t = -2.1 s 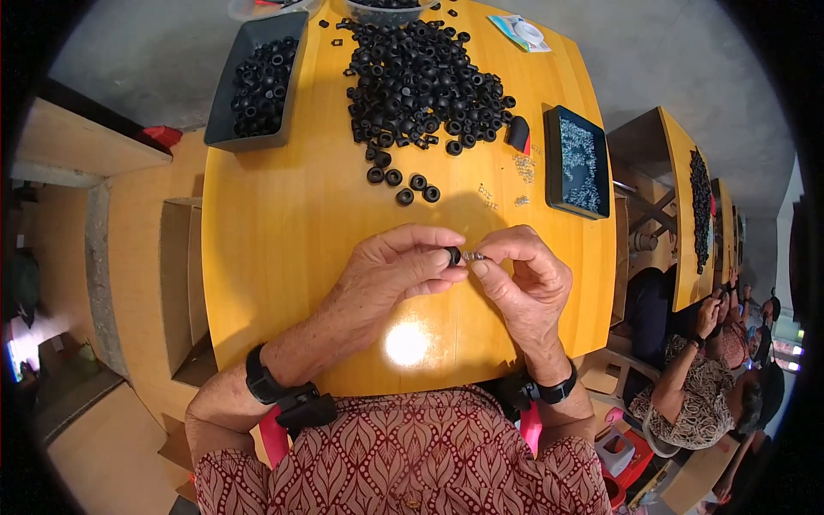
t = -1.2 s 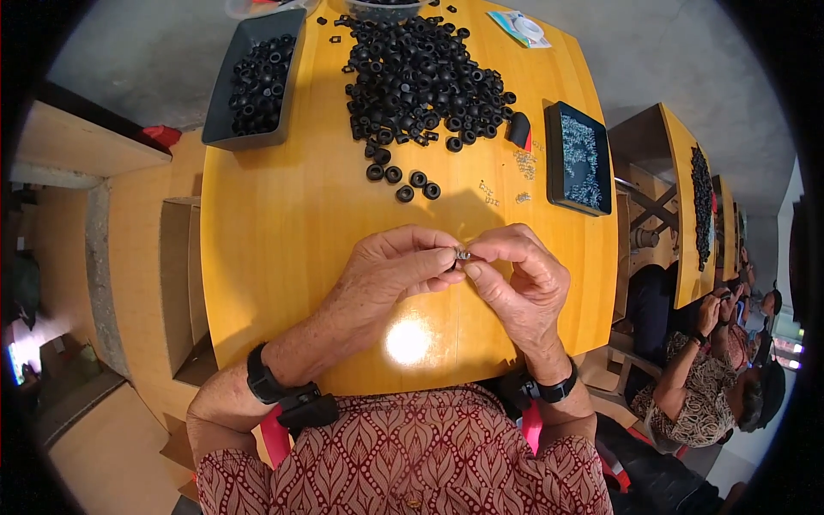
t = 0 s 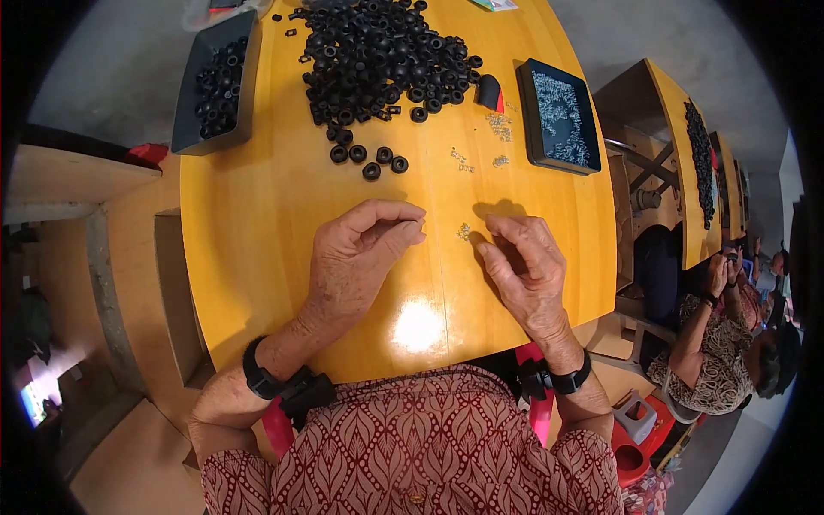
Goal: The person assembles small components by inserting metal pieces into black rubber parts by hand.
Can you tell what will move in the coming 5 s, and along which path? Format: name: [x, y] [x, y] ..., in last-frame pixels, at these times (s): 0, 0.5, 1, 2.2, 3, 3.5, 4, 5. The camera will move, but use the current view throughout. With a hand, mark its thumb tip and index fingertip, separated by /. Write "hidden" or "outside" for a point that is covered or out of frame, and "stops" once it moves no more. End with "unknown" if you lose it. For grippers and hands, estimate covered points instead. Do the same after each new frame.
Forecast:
black round rubber housing: hidden hidden hidden [447, 253] [437, 252] [428, 240] [406, 249] [407, 245]
small metal spring: [465, 232] [468, 226] [499, 227] [453, 253] [439, 252] [430, 237] [409, 248] [411, 243]
left hand: [414, 231]/[417, 217] [414, 228]/[420, 216] [412, 229]/[419, 215] [434, 257]/[443, 238] [420, 250]/[438, 231] [413, 244]/[427, 222] [397, 257]/[409, 236] [395, 249]/[408, 229]
right hand: [484, 247]/[493, 221] [484, 235]/[487, 226] [506, 229]/[511, 226] [465, 265]/[467, 254] [520, 233]/[525, 217] [458, 258]/[448, 234] [477, 166]/[471, 148] [411, 125]/[410, 120]

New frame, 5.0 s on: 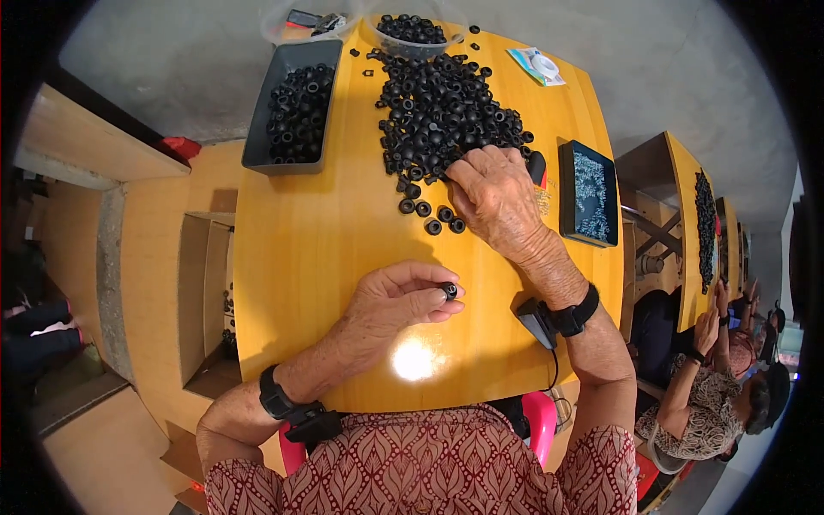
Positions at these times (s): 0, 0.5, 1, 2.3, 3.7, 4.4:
black round rubber housing: [448, 291] [429, 245] [447, 249] [477, 287] [479, 290] [476, 296]
small metal spring: [452, 290] [432, 242] [451, 246] hidden hidden hidden
small black plunger insert: hidden [444, 261] [460, 267] [495, 287] [486, 289] [482, 295]
left hand: [438, 293]/[449, 277] [420, 250]/[427, 229] [442, 259]/[446, 235] [466, 288]/[477, 272] [466, 289]/[476, 279] [470, 292]/[479, 286]
right hand: [460, 185]/[461, 180] [459, 274]/[456, 259] [469, 280]/[470, 262] [500, 294]/[503, 277] [475, 300]/[489, 276] [472, 308]/[480, 280]

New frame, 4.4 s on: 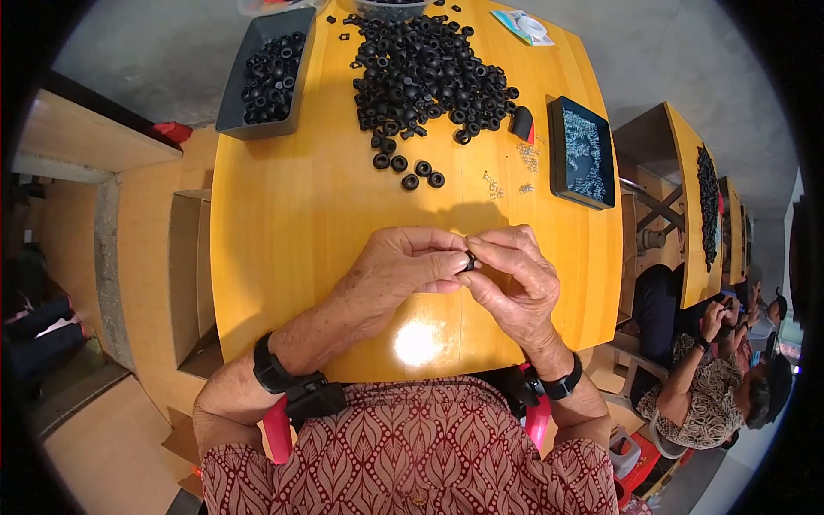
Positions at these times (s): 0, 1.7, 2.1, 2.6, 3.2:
small black plunger insert: [474, 260] [466, 252] [467, 258] [476, 264] [492, 260]
left hand: [460, 256]/[470, 250] [449, 245]/[455, 263] [453, 249]/[460, 267] [457, 212]/[485, 221] [472, 264]/[479, 252]
right hand: [464, 275]/[471, 243] [453, 265]/[474, 236] [453, 269]/[473, 245] [453, 266]/[475, 250] [476, 265]/[500, 238]

